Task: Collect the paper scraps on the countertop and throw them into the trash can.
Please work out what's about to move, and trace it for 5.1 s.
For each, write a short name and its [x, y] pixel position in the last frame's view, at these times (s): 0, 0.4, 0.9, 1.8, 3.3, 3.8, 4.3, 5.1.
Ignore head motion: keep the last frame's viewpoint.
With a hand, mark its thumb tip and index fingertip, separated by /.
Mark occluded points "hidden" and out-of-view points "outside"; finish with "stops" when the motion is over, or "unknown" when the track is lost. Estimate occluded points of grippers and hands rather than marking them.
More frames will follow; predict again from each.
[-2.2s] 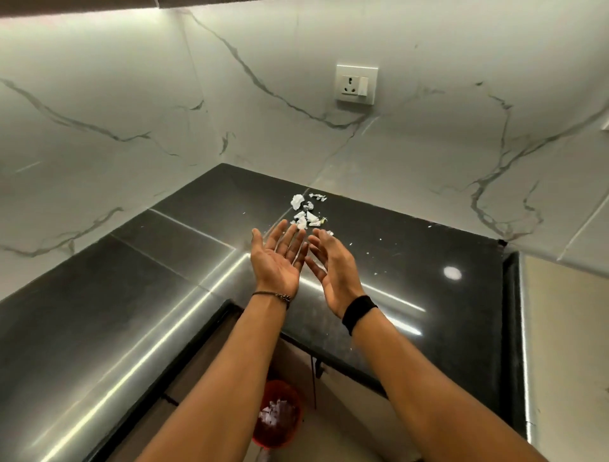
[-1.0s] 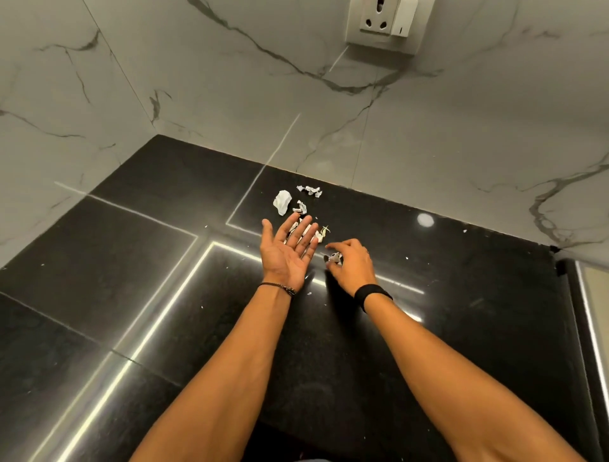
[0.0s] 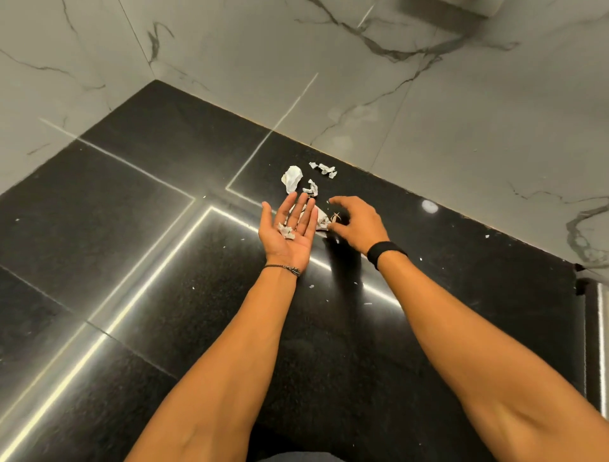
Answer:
small curled paper scrap: [311, 188] [311, 188] [311, 188] [311, 188] [311, 188] [302, 208] [307, 247] [281, 240]
folded paper scrap: [324, 221] [320, 223] [330, 200] [252, 228] hidden hidden hidden hidden
crumpled printed paper scrap: [301, 212] [301, 212] [301, 212] [295, 226] [276, 228] hidden hidden hidden
bunch of paper scraps: [286, 231] [283, 232] [297, 237] [249, 233] [273, 231] [270, 217] [264, 229] [274, 240]
left hand: [272, 200]/[301, 199] [269, 199]/[299, 199] [286, 204]/[310, 204] [226, 207]/[258, 205] [250, 207]/[280, 203] [243, 192]/[273, 189] [238, 203]/[270, 199] [252, 221]/[284, 213]
right hand: [331, 225]/[331, 202] [330, 230]/[324, 226] [326, 212]/[326, 203] [285, 245]/[284, 209] [304, 184]/[304, 179] [302, 214]/[299, 210] [300, 258]/[302, 245] [263, 248]/[264, 230]

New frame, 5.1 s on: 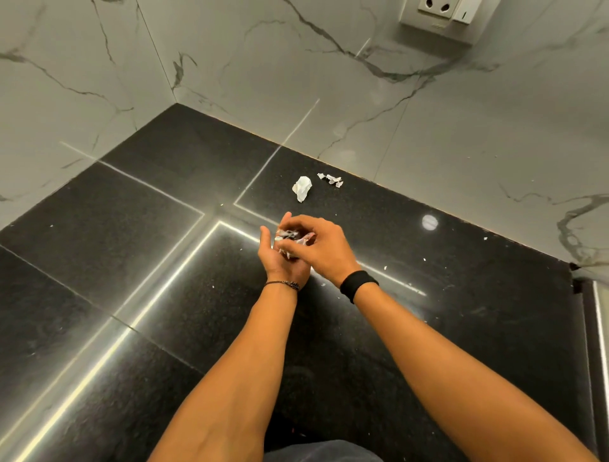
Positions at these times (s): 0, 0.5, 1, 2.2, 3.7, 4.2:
bunch of paper scraps: [288, 241] [282, 245] [269, 245] [286, 248] [256, 219] [278, 222]
left hand: [268, 223]/[297, 216] [263, 227]/[287, 216] [248, 227]/[273, 218] [269, 230]/[292, 221] [238, 202]/[259, 192] [261, 200]/[282, 194]
right hand: [282, 244]/[282, 227] [301, 223]/[298, 217] [308, 245]/[302, 243] [323, 262]/[319, 254] [297, 202]/[291, 195] [295, 190]/[291, 183]

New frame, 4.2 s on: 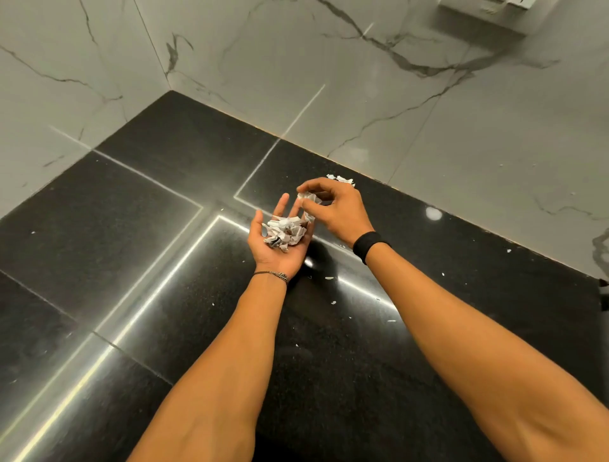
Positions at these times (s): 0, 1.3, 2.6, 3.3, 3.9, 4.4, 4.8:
large crumpled white paper wad: [308, 202] [307, 203] [300, 222] [294, 235] [257, 255] [266, 251] [271, 245]
bunch of paper scraps: [285, 232] [303, 214] [298, 233] [293, 246] [254, 267] [261, 264] [265, 258]
left hand: [266, 209]/[289, 200] [287, 192]/[310, 185] [280, 218]/[303, 202] [274, 234]/[295, 223] [236, 247]/[262, 233] [244, 245]/[271, 233] [250, 241]/[276, 226]
right hand: [305, 201]/[301, 192] [340, 197]/[334, 184] [314, 215]/[307, 213] [341, 266]/[339, 252] [312, 287]/[312, 286] [310, 262]/[308, 259] [275, 273]/[278, 266]

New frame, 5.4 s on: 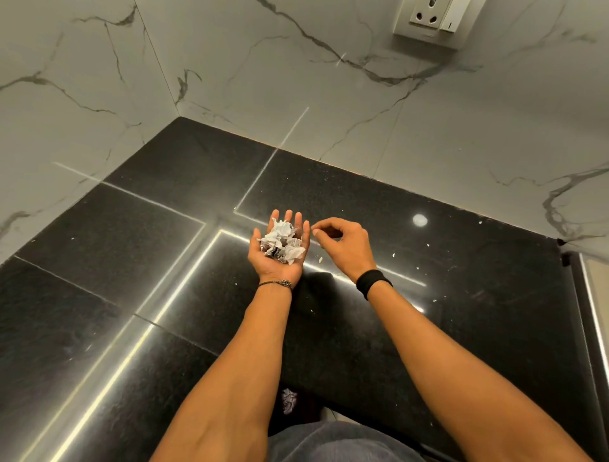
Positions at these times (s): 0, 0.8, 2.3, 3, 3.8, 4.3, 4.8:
large crumpled white paper wad: [283, 231] [284, 234] [317, 212] [303, 232] [302, 220] hidden hidden
bunch of paper scraps: [282, 243] [283, 248] [293, 242] [272, 244] [292, 234] [291, 237] [252, 322]
left hand: [263, 226]/[282, 211] [264, 230]/[283, 215] [274, 224]/[296, 212] [251, 226]/[272, 213] [276, 215]/[295, 202] [265, 220]/[287, 206] [222, 301]/[243, 281]
right hand: [317, 232]/[313, 230] [322, 258]/[318, 255] [352, 223]/[347, 219] [312, 234]/[305, 230] [299, 220]/[294, 213] [309, 206]/[294, 209] [262, 286]/[246, 287]

